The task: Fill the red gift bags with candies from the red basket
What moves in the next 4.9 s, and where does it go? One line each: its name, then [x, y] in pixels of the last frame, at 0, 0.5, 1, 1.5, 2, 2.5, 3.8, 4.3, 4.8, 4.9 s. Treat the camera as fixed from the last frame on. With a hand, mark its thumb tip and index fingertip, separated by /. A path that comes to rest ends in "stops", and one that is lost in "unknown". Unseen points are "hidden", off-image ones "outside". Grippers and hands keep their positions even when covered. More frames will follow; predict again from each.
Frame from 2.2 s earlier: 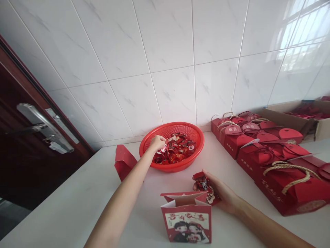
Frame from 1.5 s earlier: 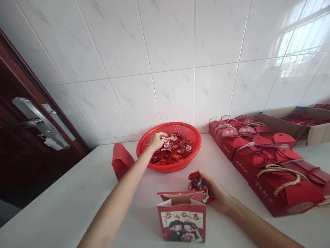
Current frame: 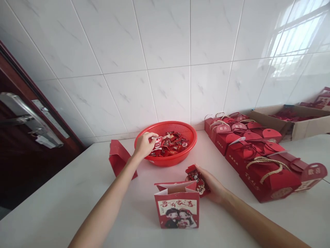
red gift bag with cartoon couple: [177, 207] [177, 207] [177, 207] [177, 207] [177, 207] [177, 207] [177, 207] [179, 205] [179, 202] [179, 200]
handful of dark red wrapped candies: [197, 180] [194, 180] [193, 179] [193, 177] [193, 178] [193, 179] [196, 181] [197, 182] [200, 176] [202, 169]
left hand: [155, 138]/[158, 137] [163, 159]/[170, 156] [167, 137]/[168, 137] [163, 140]/[167, 135] [163, 139]/[169, 139] [162, 140]/[164, 139] [156, 198]/[167, 206] [162, 187]/[172, 192] [170, 187]/[172, 183] [172, 194]/[174, 176]
right hand: [192, 162]/[186, 172] [190, 162]/[185, 172] [189, 161]/[184, 173] [190, 161]/[183, 174] [189, 161]/[183, 174] [188, 164]/[184, 174] [188, 166]/[186, 175] [188, 166]/[185, 175] [193, 159]/[191, 170] [197, 152]/[194, 163]

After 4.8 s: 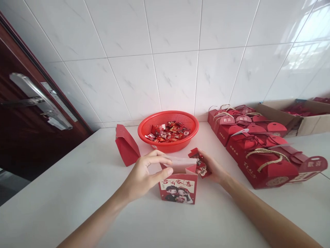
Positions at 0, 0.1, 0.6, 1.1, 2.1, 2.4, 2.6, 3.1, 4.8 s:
red gift bag with cartoon couple: [178, 185] [179, 183] [184, 175] [183, 174] [181, 173] [172, 167] [165, 165] [163, 168] [290, 98]
handful of dark red wrapped candies: [200, 163] [202, 156] [180, 146] [189, 139] hidden hidden hidden hidden hidden
left hand: [172, 169]/[174, 166] [174, 174]/[176, 160] [180, 168]/[181, 148] [178, 166]/[177, 151] [173, 161]/[175, 152] [163, 156]/[166, 150] [156, 152]/[158, 146] [155, 151]/[154, 146] [175, 172]/[176, 174]
right hand: [195, 147]/[192, 157] [199, 141]/[195, 151] [178, 149]/[180, 157] [180, 128]/[182, 132] [179, 135]/[179, 138] [178, 147]/[179, 138] [174, 150]/[179, 146] [171, 149]/[176, 147] outside

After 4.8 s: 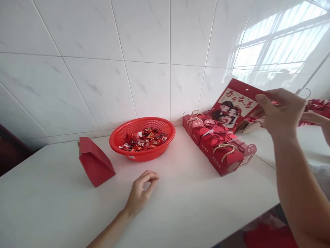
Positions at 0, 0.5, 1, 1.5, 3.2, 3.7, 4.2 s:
red gift bag with cartoon couple: [233, 107] [240, 134] [236, 131] stops
left hand: [157, 179]/[159, 181] [158, 183]/[160, 189] [158, 186]/[163, 190] [106, 158]/[123, 156] [153, 142]/[157, 137] [155, 140]/[155, 137] [159, 124]/[155, 129]
right hand: [254, 97]/[255, 99] [248, 127]/[248, 130] [233, 122]/[233, 120] outside unknown

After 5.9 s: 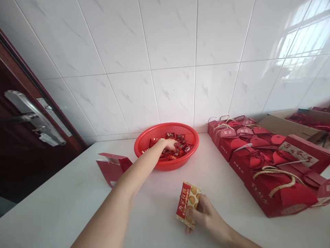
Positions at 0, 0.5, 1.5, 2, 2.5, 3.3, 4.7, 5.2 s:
yellow and red snack packet: [188, 204] [188, 204] [191, 198] [193, 196] [193, 196] [192, 197] stops
red and white patterned candy: hidden [175, 141] [175, 153] [190, 185] [186, 192] [183, 197] [183, 200] [183, 200]
right hand: [182, 212]/[185, 212] [182, 213]/[185, 210] [188, 205]/[186, 197] [191, 202]/[188, 193] [188, 198]/[185, 196] [185, 203]/[184, 201] [185, 206]/[183, 205] [185, 206]/[184, 205]

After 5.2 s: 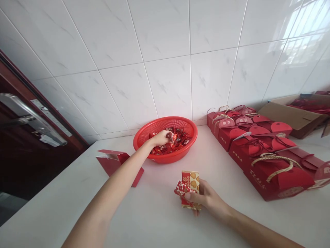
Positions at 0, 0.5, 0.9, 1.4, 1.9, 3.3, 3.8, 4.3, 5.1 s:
left hand: [173, 142]/[174, 141] [170, 150]/[164, 149] unknown
right hand: [184, 195]/[183, 194] [183, 196]/[183, 194] [183, 198]/[184, 197] [183, 199]/[184, 196] [183, 199]/[182, 196] [188, 191]/[184, 188] [187, 191]/[183, 187] [187, 191]/[185, 188] [187, 191]/[185, 188]

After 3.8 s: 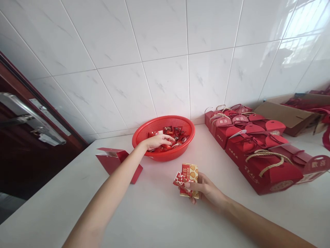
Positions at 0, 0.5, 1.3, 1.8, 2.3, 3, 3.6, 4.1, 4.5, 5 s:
red and white patterned candy: [180, 180] [181, 180] [181, 180] [181, 180] [181, 180] [180, 178] [180, 181] [186, 182] [189, 182] [186, 182]
bright red wrapped candy: hidden hidden hidden hidden hidden [168, 145] [188, 174] [187, 170] stops
left hand: [174, 145]/[176, 143] [174, 142]/[174, 142] [173, 137]/[175, 138] [175, 140]/[176, 141] [171, 142]/[176, 140] [172, 145]/[175, 136] [191, 173]/[195, 169] [188, 166]/[191, 170] [187, 167]/[191, 174] [161, 146]/[162, 146]
right hand: [184, 186]/[180, 183] [184, 186]/[182, 183] [183, 186]/[183, 184] [184, 185]/[182, 183] [183, 185]/[183, 182] [183, 183]/[182, 180] [184, 182]/[181, 178] [187, 173]/[183, 175] stops

